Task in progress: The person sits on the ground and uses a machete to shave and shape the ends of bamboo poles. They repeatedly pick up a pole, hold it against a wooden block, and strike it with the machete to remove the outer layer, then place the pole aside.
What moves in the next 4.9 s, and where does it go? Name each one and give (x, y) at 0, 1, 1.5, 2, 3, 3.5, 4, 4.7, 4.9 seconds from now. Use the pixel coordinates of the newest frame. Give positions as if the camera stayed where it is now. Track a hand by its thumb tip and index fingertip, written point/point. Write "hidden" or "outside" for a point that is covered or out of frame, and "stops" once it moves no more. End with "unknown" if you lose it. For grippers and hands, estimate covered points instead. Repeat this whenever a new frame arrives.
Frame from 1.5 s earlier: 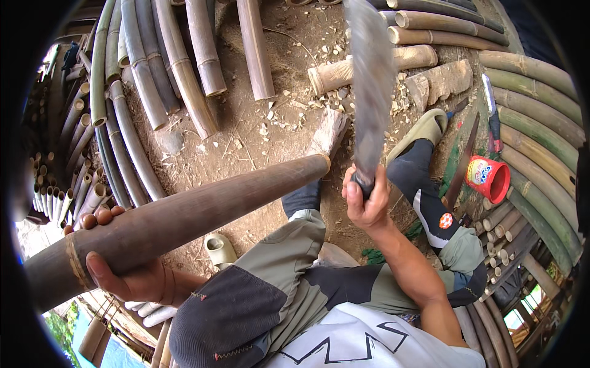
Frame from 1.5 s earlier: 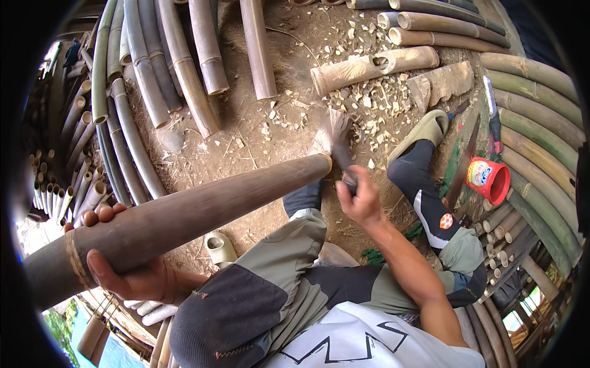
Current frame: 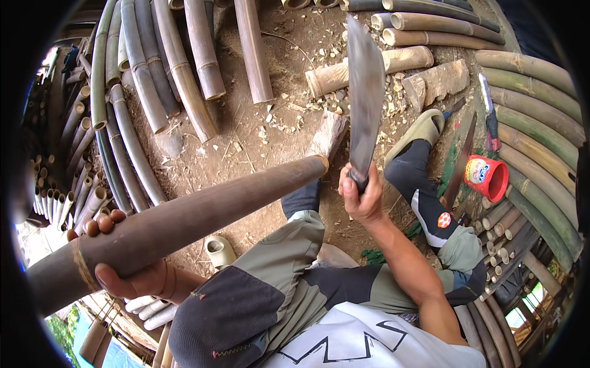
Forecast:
machete: (365, 106) (320, 145) (322, 116) (371, 107) (318, 136) (322, 113) (367, 100) (324, 151) (321, 120)
dark bamboo pole: (175, 223) (180, 232) (180, 226) (177, 220) (175, 220) (180, 232) (182, 229) (176, 209) (181, 215)
left hand: (97, 270)/(76, 225) (128, 313)/(70, 243) (117, 300)/(73, 234) (102, 267)/(76, 220) (93, 267)/(77, 224) (112, 304)/(69, 244) (124, 315)/(71, 250) (102, 269)/(82, 197) (110, 264)/(78, 212)
right hand: (337, 178)/(345, 166) (336, 179)/(345, 176) (336, 177)/(346, 169) (339, 177)/(347, 169) (335, 173)/(344, 166) (338, 174)/(346, 163) (341, 176)/(349, 162) (336, 187)/(345, 182) (337, 182)/(347, 170)

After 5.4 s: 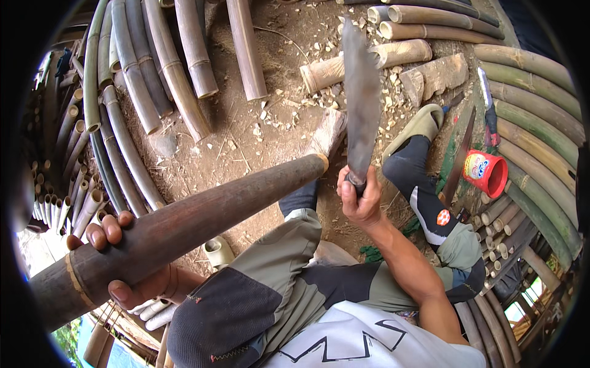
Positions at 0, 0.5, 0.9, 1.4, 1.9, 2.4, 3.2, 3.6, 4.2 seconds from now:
machete: (361, 109) (322, 143) (321, 142) (316, 136) (321, 149) (314, 134) (323, 145) (328, 152) (324, 120)
dark bamboo pole: (177, 226) (180, 229) (180, 234) (177, 227) (176, 229) (181, 235) (177, 228) (178, 227) (187, 239)
left hand: (120, 298)/(73, 235) (140, 314)/(78, 252) (137, 313)/(80, 237) (110, 291)/(78, 230) (114, 297)/(74, 234) (138, 327)/(77, 260) (112, 293)/(75, 231) (114, 296)/(74, 232) (151, 325)/(89, 274)

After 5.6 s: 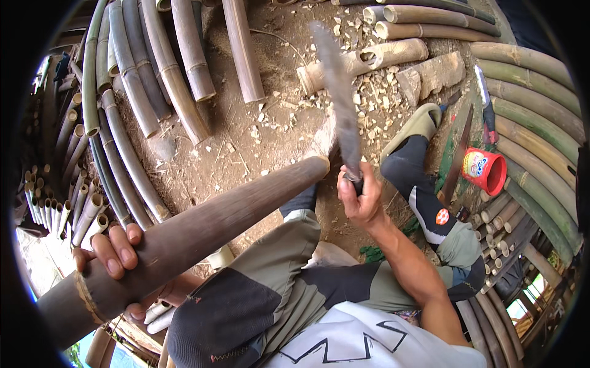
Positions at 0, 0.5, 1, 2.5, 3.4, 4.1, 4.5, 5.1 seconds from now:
machete: (343, 110) (324, 137) (329, 136) (342, 132) (344, 129) (334, 136) (365, 126) (352, 110)
dark bamboo pole: (183, 236) (132, 267) (142, 180) (120, 188) (118, 197) stops
light brown bamboo pole: (171, 70) (171, 70) (171, 70) (171, 70) (166, 62) (186, 99) (219, 111) (168, 179)
left hand: (150, 326)/(82, 262) (166, 301)/(119, 221) (157, 170)/(153, 174) (142, 239)/(145, 237) (200, 131)/(180, 132) (193, 143)/(220, 126) (204, 129)/(229, 114) (172, 180)/(177, 173)
right hand: (336, 181)/(344, 168) (339, 177)/(346, 170) (347, 164)/(357, 165) (344, 169)/(354, 169) (352, 167)/(361, 165) (342, 171)/(347, 172) (364, 162)/(374, 160) (345, 145)/(364, 140)

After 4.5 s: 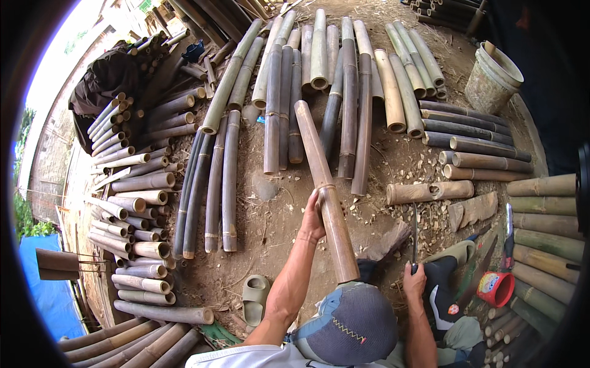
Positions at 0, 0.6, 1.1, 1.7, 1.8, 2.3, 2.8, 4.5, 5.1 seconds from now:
machete: (414, 239) (409, 225) (387, 206) (380, 217) (378, 223) (365, 225) (378, 230) (376, 237) (361, 221)
light brown bamboo pole: (325, 189) (260, 213) (286, 234) (293, 218) (293, 218) (294, 221) (295, 222) (294, 219) (291, 224)
wooden chopping block: (384, 245) (384, 245) (369, 243) (364, 234) stops
left hand: (320, 194)/(335, 194) (273, 214)/(275, 212) (293, 234)/(294, 234) (303, 222)/(276, 203) (311, 232)/(307, 204) (308, 241)/(312, 227) (309, 236)/(312, 228) (309, 236)/(318, 223) (306, 237)/(310, 228)
right hand: (406, 265)/(412, 266) (396, 249)/(409, 250) (376, 238)/(390, 230) (377, 252)/(386, 247) (382, 259)/(390, 253) (381, 257)/(388, 248) (380, 253)/(385, 246) (386, 265)/(394, 261) (378, 257)/(386, 252)

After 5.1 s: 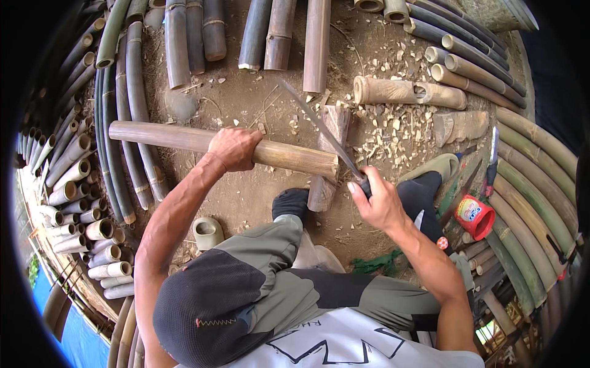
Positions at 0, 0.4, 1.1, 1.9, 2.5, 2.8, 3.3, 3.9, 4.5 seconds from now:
machete: (325, 133) (327, 122) (322, 120) (339, 147) (345, 108) (337, 116) (331, 149) (335, 148) (333, 117)
left hand: (250, 156)/(253, 144) (254, 152)/(257, 138) (255, 148)/(259, 137) (251, 160)/(256, 143) (253, 153)/(259, 138) (255, 151)/(259, 138) (254, 150)/(261, 134) (252, 153)/(257, 138) (252, 151)/(257, 137)

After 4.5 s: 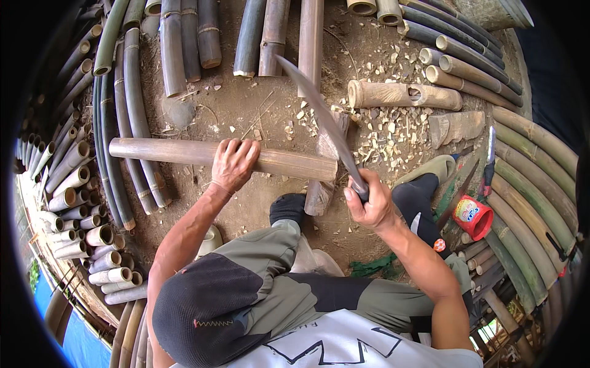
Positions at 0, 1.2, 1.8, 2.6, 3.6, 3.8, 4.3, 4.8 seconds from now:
machete: (326, 121) (331, 142) (413, 154) (418, 185) (320, 233) (328, 200) (313, 214) (168, 303)
light brown bamboo pole: (225, 155) (227, 159) (224, 157) (190, 276) outside outside outside outside
left hand: (248, 156)/(253, 142) (250, 162)/(252, 152) (153, 138)/(146, 151) unknown
right hand: (343, 184)/(354, 172) (354, 188)/(364, 179) (404, 196)/(400, 198) (399, 233)/(397, 226) (348, 315)/(362, 283) (336, 256)/(349, 243) (332, 278)/(345, 256) (320, 307)/(343, 281)

